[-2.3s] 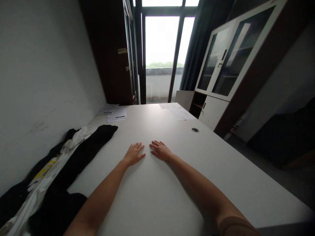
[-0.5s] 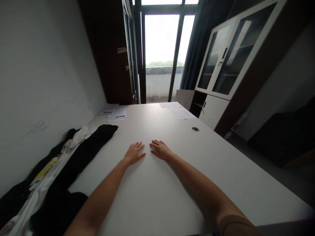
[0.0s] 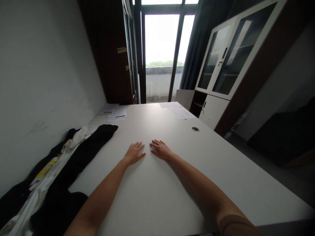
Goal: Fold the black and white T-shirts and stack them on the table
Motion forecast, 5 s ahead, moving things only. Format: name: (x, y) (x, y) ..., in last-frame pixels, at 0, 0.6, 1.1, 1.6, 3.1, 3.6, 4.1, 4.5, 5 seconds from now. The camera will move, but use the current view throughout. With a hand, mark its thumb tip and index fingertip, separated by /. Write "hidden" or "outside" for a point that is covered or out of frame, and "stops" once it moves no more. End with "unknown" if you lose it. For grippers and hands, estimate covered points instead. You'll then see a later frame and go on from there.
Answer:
black T-shirt with pink lettering: (76, 166) (76, 166) (76, 166) (76, 166) (76, 166) (76, 166) (101, 170) (115, 165) (117, 167)
right hand: (152, 152)/(150, 144) (152, 152)/(149, 144) (153, 152)/(150, 145) (153, 153)/(151, 146) (151, 154)/(150, 146) (152, 153)/(150, 146) (151, 152)/(149, 147) (152, 149)/(148, 149) (136, 155)/(133, 150)

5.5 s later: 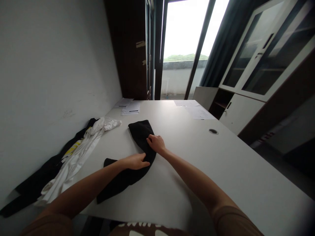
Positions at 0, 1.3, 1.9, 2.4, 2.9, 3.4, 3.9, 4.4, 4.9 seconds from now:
black T-shirt with pink lettering: (137, 164) (144, 156) (141, 147) (139, 149) (141, 149) (151, 156) (159, 168) (160, 169) (157, 169)
right hand: (147, 138)/(148, 140) (172, 129)/(175, 128) (177, 131)/(176, 130) (152, 140)/(150, 134) (158, 142)/(153, 140) (177, 150)/(175, 150) (164, 143)/(162, 140) (150, 142)/(149, 137) (163, 131)/(161, 127)

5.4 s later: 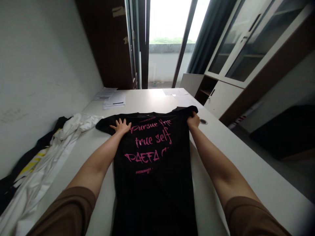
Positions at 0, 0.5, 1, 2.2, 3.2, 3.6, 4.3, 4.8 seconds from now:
black T-shirt with pink lettering: (153, 167) (153, 162) (150, 158) (145, 154) (151, 154) (150, 154) (149, 153) (148, 155)
left hand: (131, 122)/(125, 119) (129, 118)/(125, 115) (128, 115)/(124, 112) (164, 162)/(166, 157) (112, 176)/(110, 164) (115, 182)/(109, 164) (101, 179)/(94, 164) (91, 182)/(94, 178)
right hand: (190, 117)/(191, 111) (186, 119)/(187, 114) (181, 118)/(179, 115) (180, 123)/(179, 121) (185, 135)/(184, 131) (185, 135)/(183, 132) (184, 136)/(184, 134) (187, 145)/(185, 138)

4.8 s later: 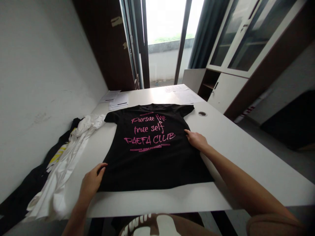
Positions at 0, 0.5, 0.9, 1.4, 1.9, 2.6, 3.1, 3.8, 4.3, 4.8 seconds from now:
left hand: (104, 167)/(107, 165) (177, 197)/(179, 185) (203, 196)/(196, 181) (202, 189)/(202, 187) (148, 133)/(147, 129) (127, 129)/(122, 125) (128, 136)/(129, 134) (160, 189)/(159, 176) (162, 186)/(159, 184) (159, 186)/(159, 176)

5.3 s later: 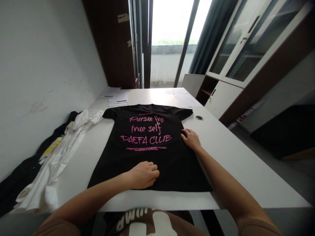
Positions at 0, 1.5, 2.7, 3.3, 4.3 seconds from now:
left hand: (155, 180)/(155, 179) (156, 177)/(157, 180) (162, 193)/(160, 188) (162, 188)/(161, 188) (143, 153)/(146, 146)

